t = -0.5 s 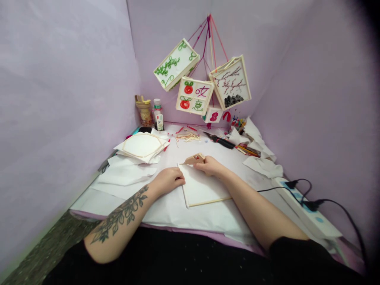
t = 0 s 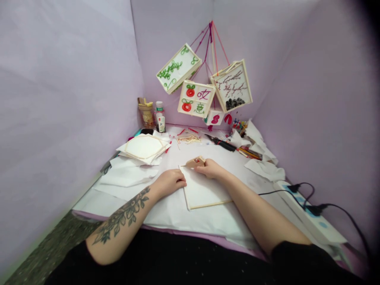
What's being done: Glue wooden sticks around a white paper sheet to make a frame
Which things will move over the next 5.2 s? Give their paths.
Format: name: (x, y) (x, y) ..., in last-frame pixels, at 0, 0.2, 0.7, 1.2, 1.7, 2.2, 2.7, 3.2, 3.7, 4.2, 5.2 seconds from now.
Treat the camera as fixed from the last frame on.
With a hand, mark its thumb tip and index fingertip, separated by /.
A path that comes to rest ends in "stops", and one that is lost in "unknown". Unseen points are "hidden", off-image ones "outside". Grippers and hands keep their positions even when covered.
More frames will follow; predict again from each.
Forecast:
small tan hot glue gun: (196, 162) (197, 161) (199, 162) (199, 161) (201, 161) (200, 161) (199, 161) (196, 162) (193, 164) (192, 162) (225, 159)
right hand: (195, 169)/(197, 170) (196, 169)/(199, 170) (198, 169)/(201, 170) (200, 169)/(202, 169) (201, 169)/(203, 169) (200, 169)/(202, 170) (198, 169)/(200, 170) (195, 169)/(196, 170) (193, 169)/(194, 170) (194, 166)/(194, 166) (223, 166)/(226, 168)

